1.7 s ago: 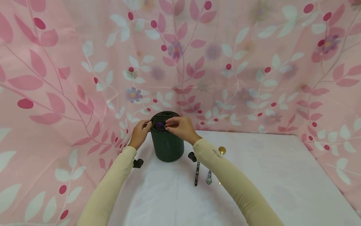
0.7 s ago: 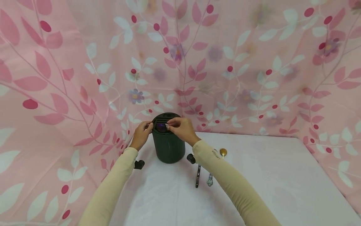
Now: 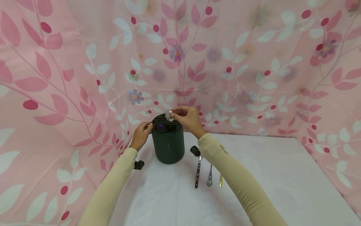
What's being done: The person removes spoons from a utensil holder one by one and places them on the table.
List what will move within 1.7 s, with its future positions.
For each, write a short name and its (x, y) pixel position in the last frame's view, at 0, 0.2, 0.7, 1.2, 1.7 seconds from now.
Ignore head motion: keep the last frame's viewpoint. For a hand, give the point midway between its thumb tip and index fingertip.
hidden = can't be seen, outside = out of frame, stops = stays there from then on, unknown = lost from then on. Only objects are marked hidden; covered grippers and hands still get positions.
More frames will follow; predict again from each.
small silver spoon: (170, 119) (170, 117) (176, 111) (189, 115) (201, 122)
right hand: (171, 113) (172, 109) (180, 100) (193, 100) (205, 104)

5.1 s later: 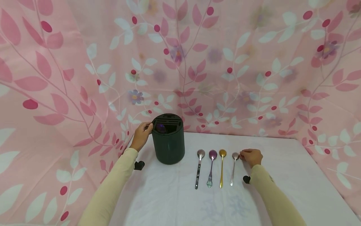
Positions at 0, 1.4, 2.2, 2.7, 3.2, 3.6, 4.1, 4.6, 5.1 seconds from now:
dark purple spoon: (161, 127) (161, 127) (160, 128) (164, 122) (170, 115) (183, 107) (200, 112) (224, 124) (241, 140)
right hand: (241, 153) (177, 128) (160, 129) (165, 121) (173, 107) (187, 94) (204, 96) (227, 106) (245, 120)

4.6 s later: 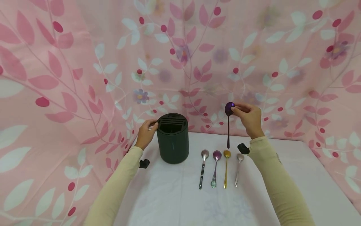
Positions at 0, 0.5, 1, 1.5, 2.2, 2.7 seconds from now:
dark purple spoon: (229, 124) (246, 141) (253, 159) (253, 169) (253, 173) (254, 174)
right hand: (232, 106) (251, 120) (259, 139) (258, 150) (255, 156) (262, 157)

